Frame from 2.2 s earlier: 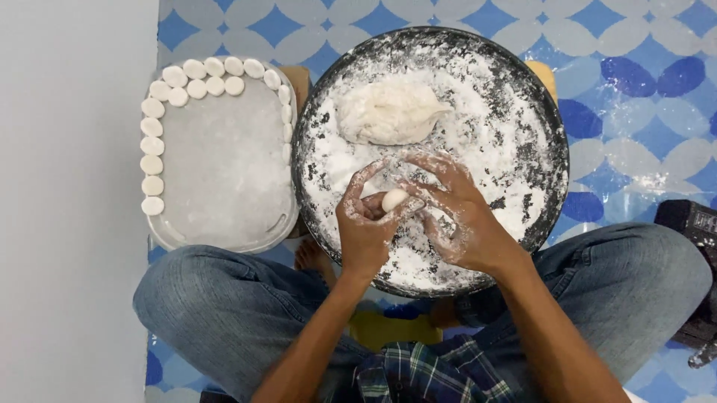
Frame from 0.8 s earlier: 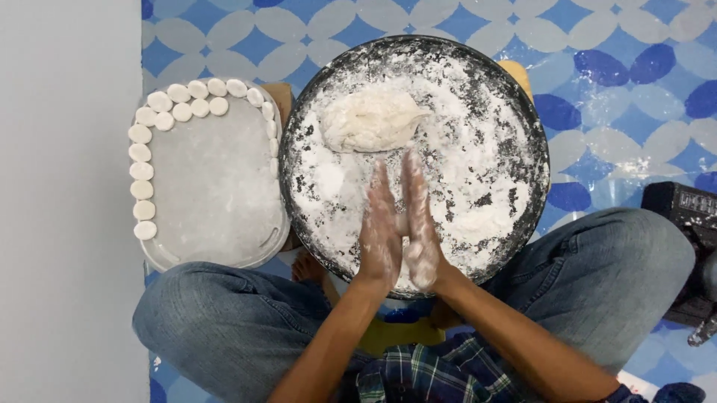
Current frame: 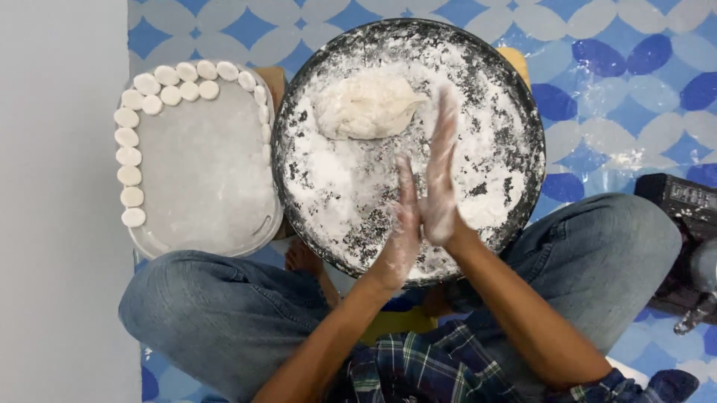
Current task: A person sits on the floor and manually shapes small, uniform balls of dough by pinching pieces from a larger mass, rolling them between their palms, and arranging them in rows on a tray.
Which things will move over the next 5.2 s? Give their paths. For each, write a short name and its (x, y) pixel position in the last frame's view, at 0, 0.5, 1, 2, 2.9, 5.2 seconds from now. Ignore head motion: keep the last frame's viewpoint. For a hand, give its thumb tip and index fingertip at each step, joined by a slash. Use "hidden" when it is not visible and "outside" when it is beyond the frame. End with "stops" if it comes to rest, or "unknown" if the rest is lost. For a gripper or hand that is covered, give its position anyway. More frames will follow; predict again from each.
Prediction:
left hand: (390, 198)/(392, 162) (348, 189)/(378, 143) (356, 194)/(365, 157) (403, 194)/(383, 156) (380, 205)/(374, 186) (432, 220)/(426, 159)
right hand: (443, 194)/(449, 117) (389, 277)/(410, 175) (373, 219)/(421, 161) (418, 175)/(414, 131) (392, 202)/(393, 183) (444, 169)/(453, 121)

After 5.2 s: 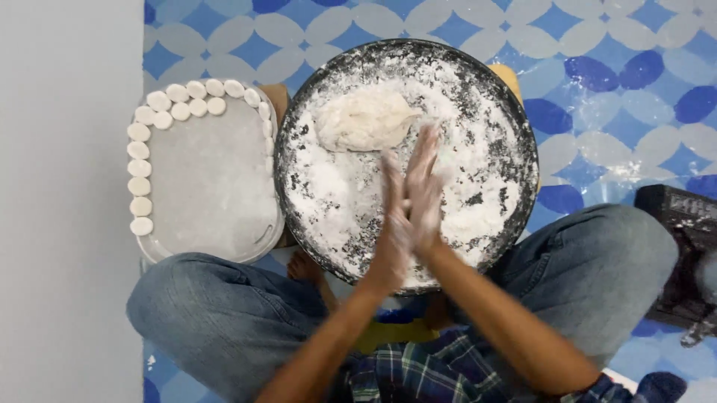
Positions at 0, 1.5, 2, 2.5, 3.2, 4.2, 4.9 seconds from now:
small piece of white dough: hidden hidden hidden hidden (437, 200) (401, 182) (423, 195)
left hand: (424, 220)/(420, 163) (415, 228)/(421, 171) (424, 260)/(438, 183) (426, 302)/(436, 200) (434, 225)/(428, 191) (402, 199)/(411, 170) (400, 218)/(423, 192)
right hand: (437, 172)/(446, 127) (478, 186)/(483, 146) (487, 149)/(496, 92) (487, 144)/(493, 98) (493, 152)/(490, 97) (432, 146)/(441, 101) (444, 146)/(472, 93)

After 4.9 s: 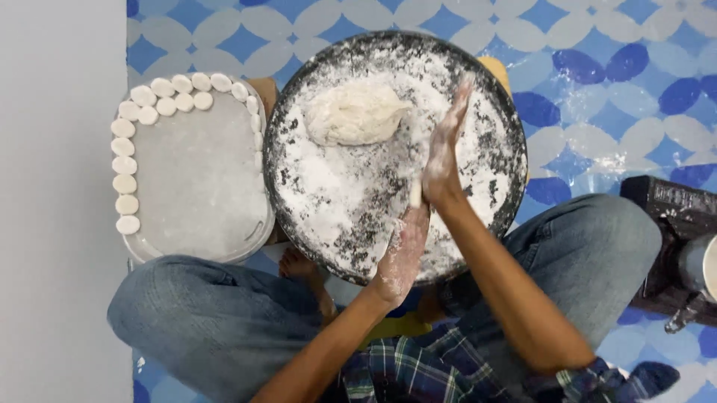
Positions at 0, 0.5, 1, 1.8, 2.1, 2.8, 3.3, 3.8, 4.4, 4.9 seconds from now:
small piece of white dough: (416, 193) (401, 178) (416, 195) (393, 175) (395, 183) (401, 177) (417, 189) (386, 176) (420, 182) (443, 272)
left hand: (393, 216)/(416, 189) (387, 219)/(408, 188) (395, 224)/(417, 189) (376, 209)/(404, 188) (390, 208)/(403, 182) (397, 202)/(413, 179) (420, 218)/(402, 181) (401, 197)/(399, 164) (450, 252)/(436, 189) (440, 278)/(447, 187)
right hand: (437, 143)/(465, 90) (419, 167)/(451, 112) (440, 140)/(466, 97) (379, 181)/(432, 133) (407, 197)/(446, 116) (399, 180)/(437, 117) (409, 160)/(468, 100) (433, 139)/(435, 85) (519, 139)/(465, 82) (522, 150)/(475, 85)

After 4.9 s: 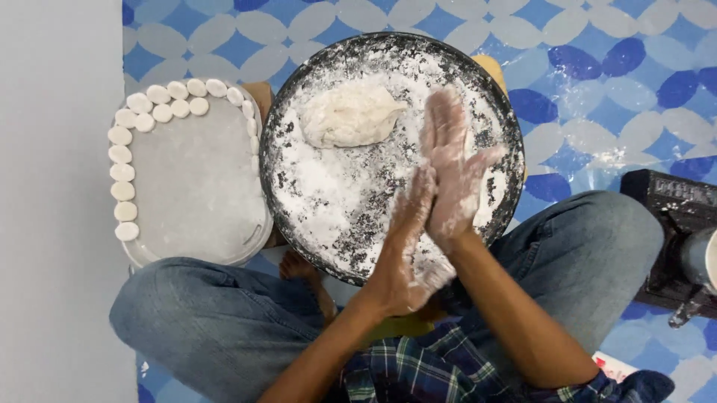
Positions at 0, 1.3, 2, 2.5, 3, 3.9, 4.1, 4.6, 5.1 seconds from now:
small piece of white dough: (437, 272) (332, 203) (395, 203) (394, 216) (388, 198) (395, 200) (396, 195) (395, 194) (396, 201)
left hand: (433, 279)/(439, 187) (352, 189)/(335, 163) (383, 214)/(386, 198) (370, 217)/(379, 231) (384, 211)/(380, 197) (364, 208)/(374, 221) (372, 206)/(380, 210) (376, 210)/(376, 197) (364, 208)/(371, 212)
right hand: (515, 149)/(467, 84) (367, 220)/(355, 206) (402, 199)/(403, 175) (405, 197)/(403, 180) (404, 195)/(401, 184) (411, 185)/(411, 199) (408, 186)/(402, 187) (418, 182)/(413, 182) (427, 178)/(421, 188)

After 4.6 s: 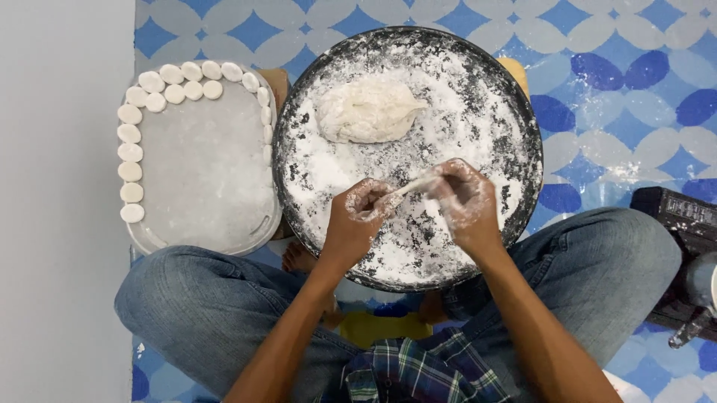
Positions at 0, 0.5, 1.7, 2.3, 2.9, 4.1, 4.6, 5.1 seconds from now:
small piece of white dough: (408, 187) (408, 194) (385, 181) (393, 176) (373, 190) (401, 180) (382, 169) (376, 190)
left hand: (388, 202)/(388, 190) (376, 200)/(383, 205) (369, 199)/(345, 178) (375, 201)/(375, 176) (349, 169)/(368, 179) (365, 190)/(376, 182) (349, 176)/(356, 159) (329, 171)/(333, 169)
right hand: (433, 176)/(428, 176) (441, 173)/(435, 183) (409, 192)/(406, 183) (437, 169)/(433, 156) (413, 186)/(416, 172) (434, 169)/(439, 153) (425, 175)/(429, 161) (412, 186)/(412, 175)

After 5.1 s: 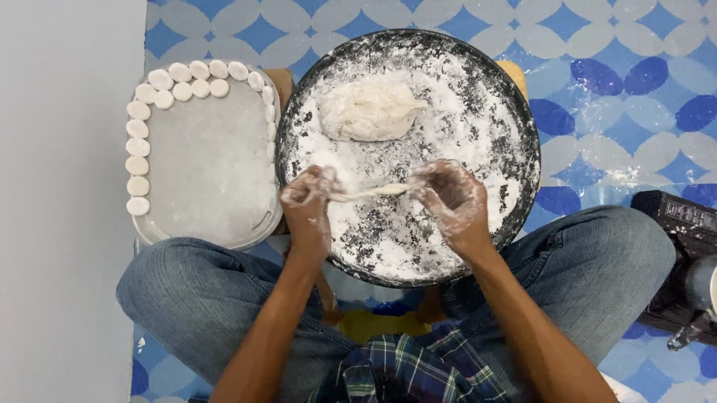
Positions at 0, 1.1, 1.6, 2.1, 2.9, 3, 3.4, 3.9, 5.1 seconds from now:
small piece of white dough: (375, 193) (368, 193) (394, 192) (379, 197) (391, 193) (387, 191) (387, 194) (393, 184) (418, 210)
left hand: (329, 174)/(333, 172) (352, 175)/(346, 166) (360, 196)/(341, 169) (358, 201)/(365, 187) (381, 206)/(383, 183) (371, 197)/(372, 179) (373, 196)/(362, 176) (389, 193)/(387, 174) (421, 212)/(395, 166)
right hand: (411, 189)/(411, 177) (403, 204)/(397, 188) (417, 189)/(417, 174) (397, 194)/(395, 184) (403, 195)/(418, 160) (405, 191)/(410, 163) (399, 196)/(398, 182) (414, 188)/(426, 145) (432, 199)/(428, 134)

